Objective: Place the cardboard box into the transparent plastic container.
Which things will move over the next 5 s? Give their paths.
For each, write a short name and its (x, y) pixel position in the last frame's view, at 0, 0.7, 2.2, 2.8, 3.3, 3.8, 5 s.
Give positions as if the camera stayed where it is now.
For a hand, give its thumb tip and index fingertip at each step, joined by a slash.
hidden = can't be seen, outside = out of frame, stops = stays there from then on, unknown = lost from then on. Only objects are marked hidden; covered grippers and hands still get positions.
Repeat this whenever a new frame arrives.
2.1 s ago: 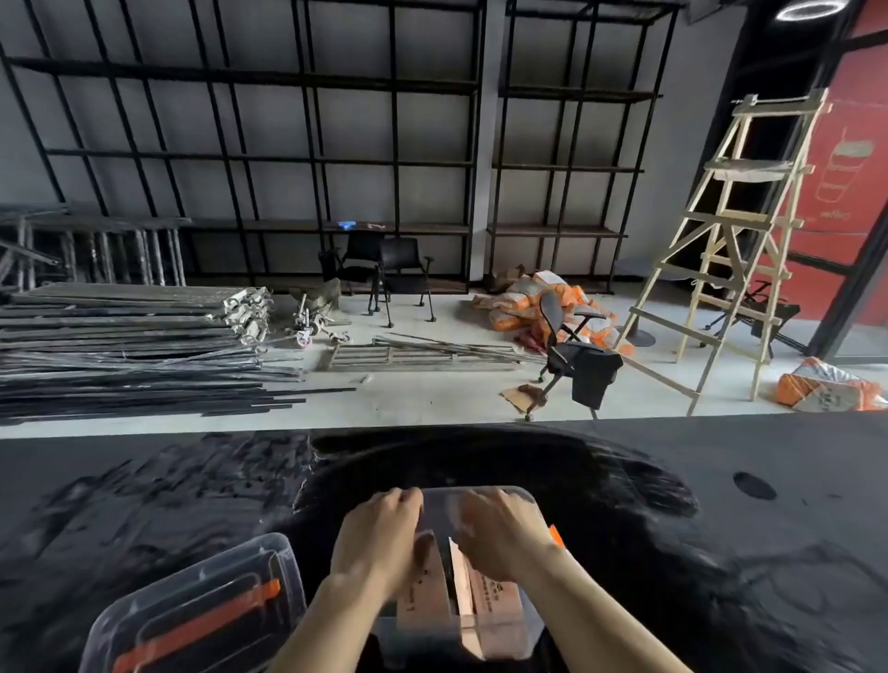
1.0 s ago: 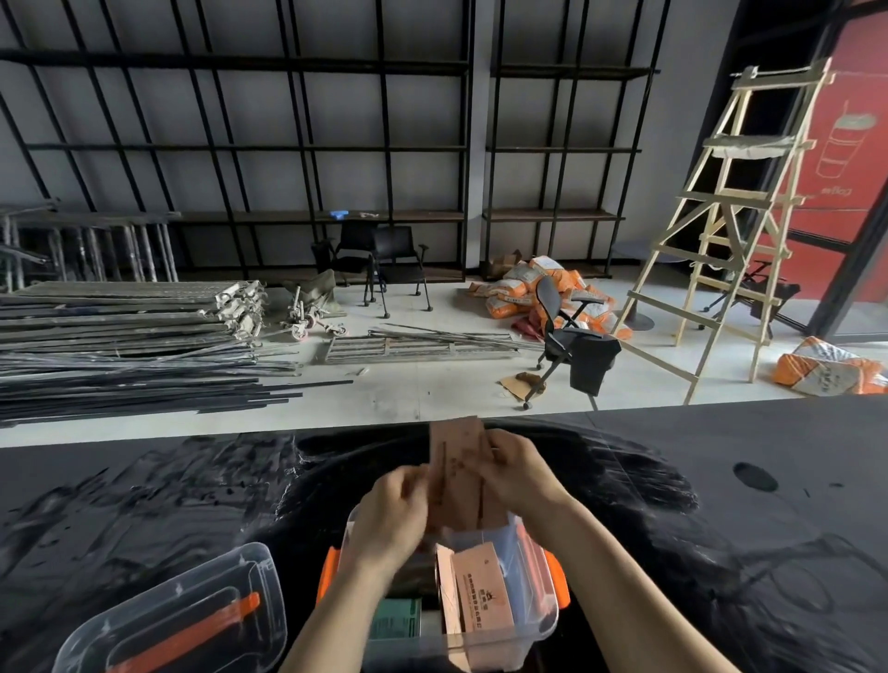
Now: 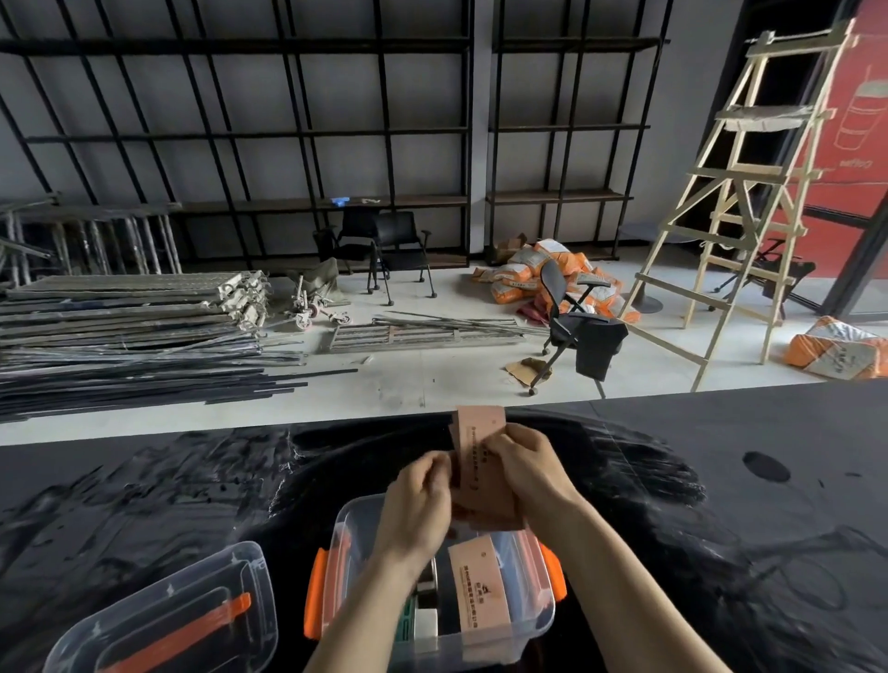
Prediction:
clear plastic container with orange latches: (436, 583) (436, 583) (436, 583) (436, 583) (436, 583) (436, 583) (426, 567)
stack of brown cardboard cards: (484, 468) (521, 477) (427, 435) (430, 433) (428, 442) (430, 434) (491, 575)
brown cardboard card: (480, 584) (477, 557) hidden hidden hidden hidden hidden
left hand: (444, 456)/(465, 474) (469, 523)/(460, 514) (376, 385)/(385, 424) (377, 406)/(392, 399) (374, 407)/(389, 400) (425, 414)/(422, 420) (501, 524)/(497, 521)
right hand: (494, 443)/(480, 446) (528, 448)/(516, 458) (472, 376)/(444, 422) (464, 394)/(470, 425) (457, 406)/(452, 434) (499, 404)/(488, 454) (509, 501)/(501, 496)

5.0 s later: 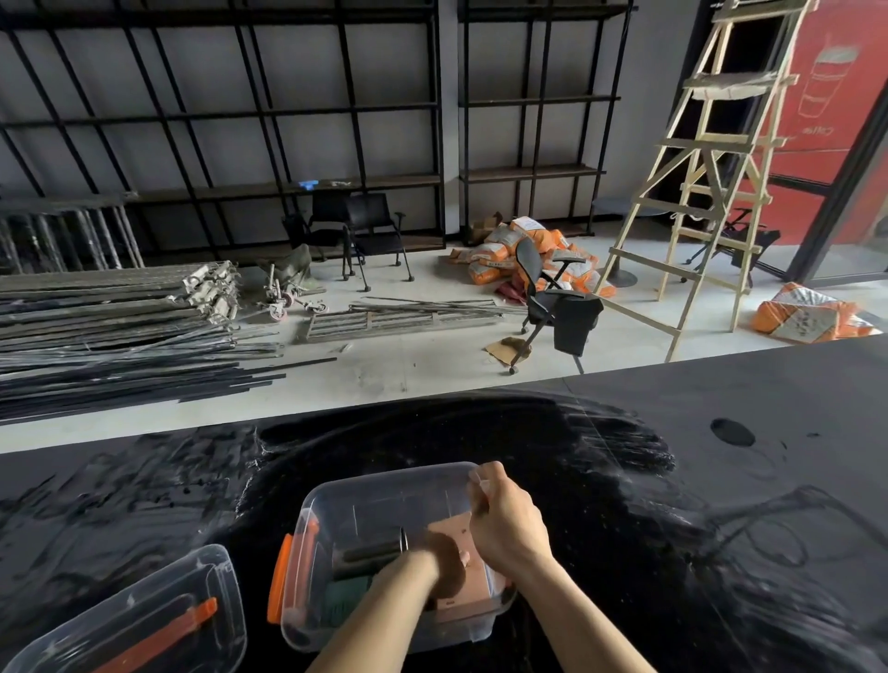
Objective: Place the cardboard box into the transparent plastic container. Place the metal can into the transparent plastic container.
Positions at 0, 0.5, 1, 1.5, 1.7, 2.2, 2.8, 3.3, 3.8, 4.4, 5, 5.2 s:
stack of brown cardboard cards: (461, 562) (456, 569) (460, 573) (457, 576) (453, 579) (461, 574) (460, 579) (456, 572) (455, 569) (450, 570) (450, 587) (446, 593)
metal can: (369, 551) (369, 551) (369, 551) (369, 551) hidden hidden hidden hidden hidden (391, 561) (353, 536) (350, 541)
left hand: (472, 509)/(469, 505) (475, 545)/(474, 564) (489, 545)/(482, 573) (463, 575)/(475, 561) (440, 565)/(459, 568) (454, 544)/(471, 536) (440, 553)/(480, 540) (426, 579)/(456, 567) (410, 590)/(469, 598) (371, 545)/(410, 543) (350, 548)/(354, 531) (347, 525)/(359, 505)
right hand: (478, 485)/(471, 481) (478, 468)/(477, 487) (481, 464)/(475, 488) (480, 463)/(475, 486) (479, 464)/(474, 487) (485, 461)/(481, 485) (482, 466)/(476, 488) (481, 466)/(478, 490) (479, 464)/(476, 486) (440, 476)/(430, 465) (439, 566)/(433, 567) (429, 560)/(425, 566)

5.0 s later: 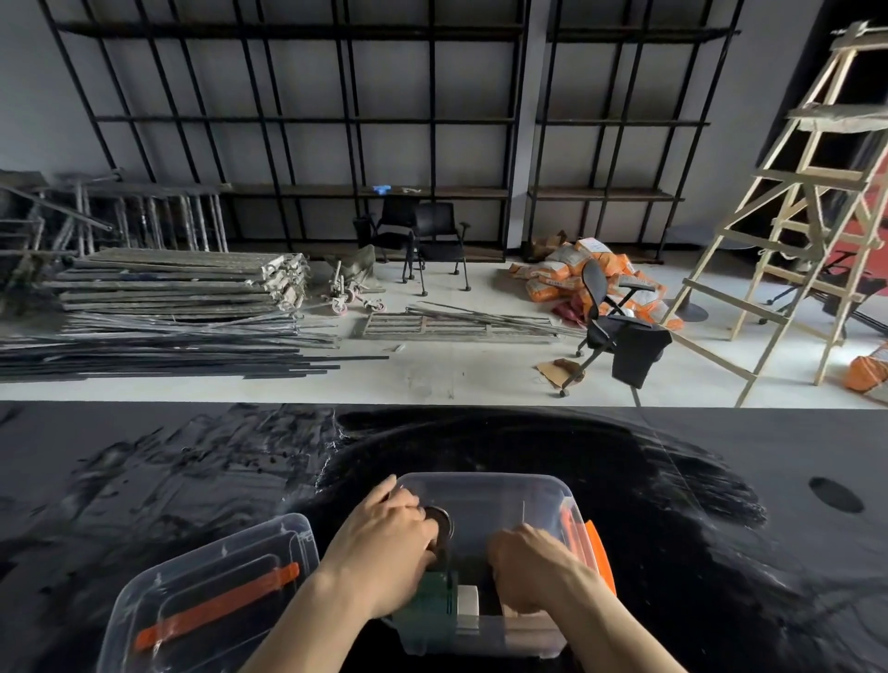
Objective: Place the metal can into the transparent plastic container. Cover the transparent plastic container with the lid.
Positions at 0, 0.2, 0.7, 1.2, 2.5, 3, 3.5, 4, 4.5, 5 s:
clear lid with orange handle: (214, 601) (214, 601) (214, 601) (214, 601) (214, 601) (240, 604) (243, 586) (361, 390) (497, 380) (495, 407)
left hand: (436, 541)/(438, 525) (440, 518)/(449, 500) (392, 502)/(402, 469) (394, 501)/(403, 469) (371, 485)/(370, 457) (134, 581)/(116, 573) (101, 599)/(109, 639) (250, 380)/(244, 383) (390, 377)/(384, 341) (402, 382)/(393, 385)
right hand: (514, 576)/(505, 577) (505, 568)/(499, 574) (457, 569)/(462, 585) (461, 581)/(457, 575) (496, 466)/(487, 489) (256, 513)/(260, 532) (278, 530)/(308, 538) (446, 375)/(441, 380) (602, 396)/(596, 374) (580, 388)/(590, 386)

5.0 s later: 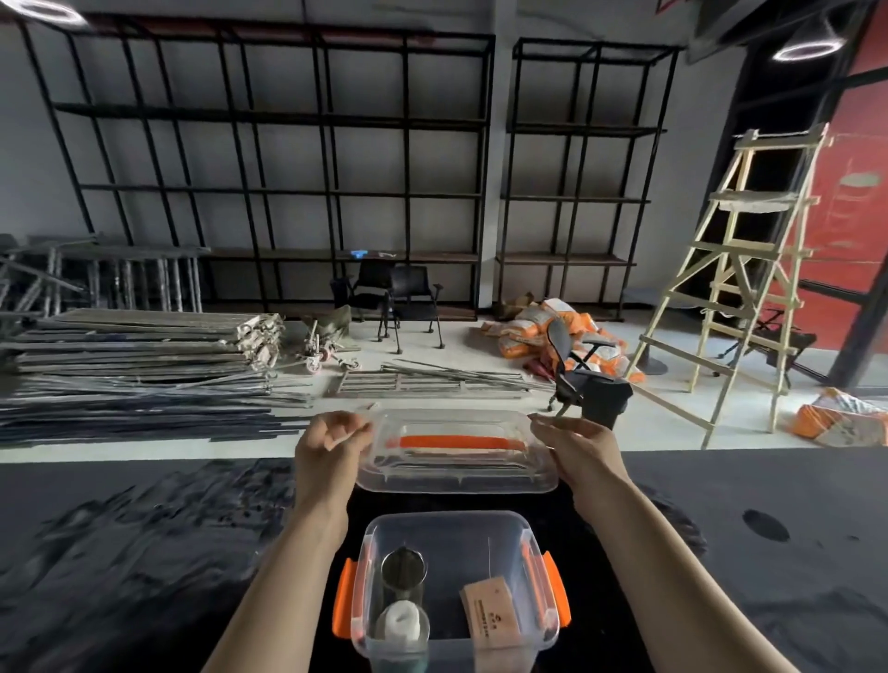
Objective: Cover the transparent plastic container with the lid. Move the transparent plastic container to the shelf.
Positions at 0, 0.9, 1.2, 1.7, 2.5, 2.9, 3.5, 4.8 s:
clear plastic container with orange latches: (451, 590) (451, 590) (453, 585) (449, 576) (450, 574) (544, 553) outside hidden
clear lid with orange handle: (458, 450) (459, 575) (453, 553) (449, 545) (451, 545) (544, 523) outside hidden
stack of brown cardboard cards: (491, 612) (491, 612) (491, 612) (491, 612) (489, 587) (576, 573) outside hidden
metal can: (404, 572) (404, 572) (404, 572) (404, 572) (409, 547) (495, 519) outside hidden
green bottle with white cap: (402, 631) (402, 631) (402, 631) (402, 631) (405, 603) (493, 572) outside hidden
left hand: (375, 425)/(367, 428) (397, 553)/(377, 519) (395, 522)/(346, 511) (398, 516)/(362, 505) (404, 520)/(378, 496) (497, 492)/(469, 462) outside unknown
right hand: (526, 427)/(536, 427) (505, 536)/(546, 533) (504, 517)/(549, 534) (506, 513)/(534, 523) (500, 519)/(521, 501) (601, 505)/(612, 491) outside unknown

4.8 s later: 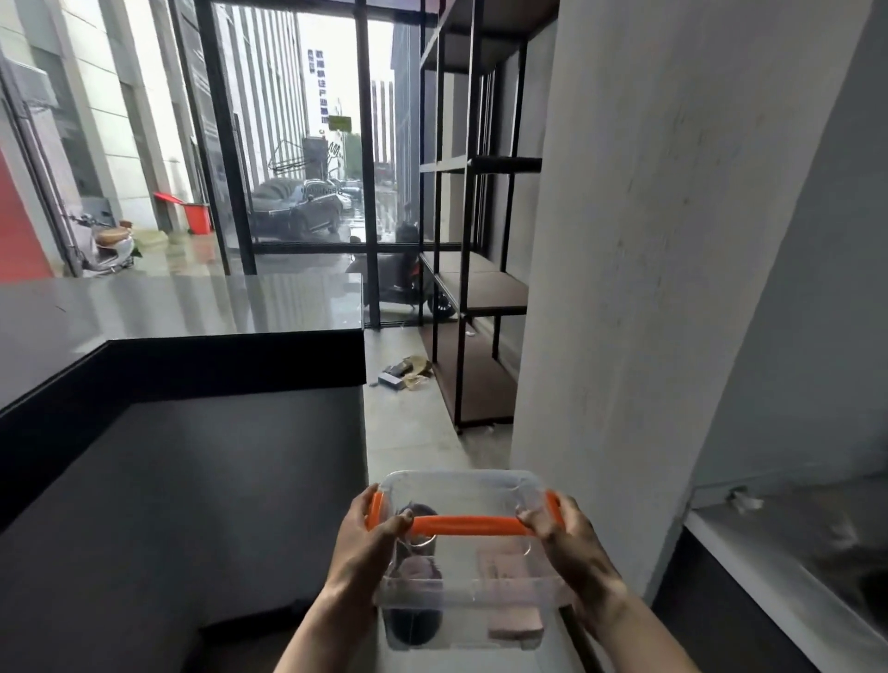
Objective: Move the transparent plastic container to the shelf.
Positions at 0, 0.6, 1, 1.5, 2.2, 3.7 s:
clear plastic container with orange latches: (465, 562) (448, 358) (453, 309) (432, 281) (404, 259) (472, 272)
clear lid with orange handle: (465, 530) (448, 339) (453, 295) (431, 272) (403, 251) (471, 262)
stack of brown cardboard cards: (508, 583) (472, 369) (470, 315) (445, 285) (414, 261) (472, 272)
metal can: (416, 529) (424, 330) (439, 285) (422, 262) (396, 242) (471, 261)
green bottle with white cap: (415, 597) (423, 359) (439, 304) (424, 275) (397, 251) (465, 269)
left hand: (414, 517)/(386, 488) (423, 326)/(407, 317) (435, 286)/(421, 283) (419, 264)/(405, 264) (392, 246)/(383, 246) (467, 258)/(469, 255)
right hand: (522, 504)/(541, 484) (477, 326)/(490, 324) (475, 287)/(482, 285) (445, 264)/(450, 263) (413, 244)/(419, 247) (477, 264)/(484, 268)

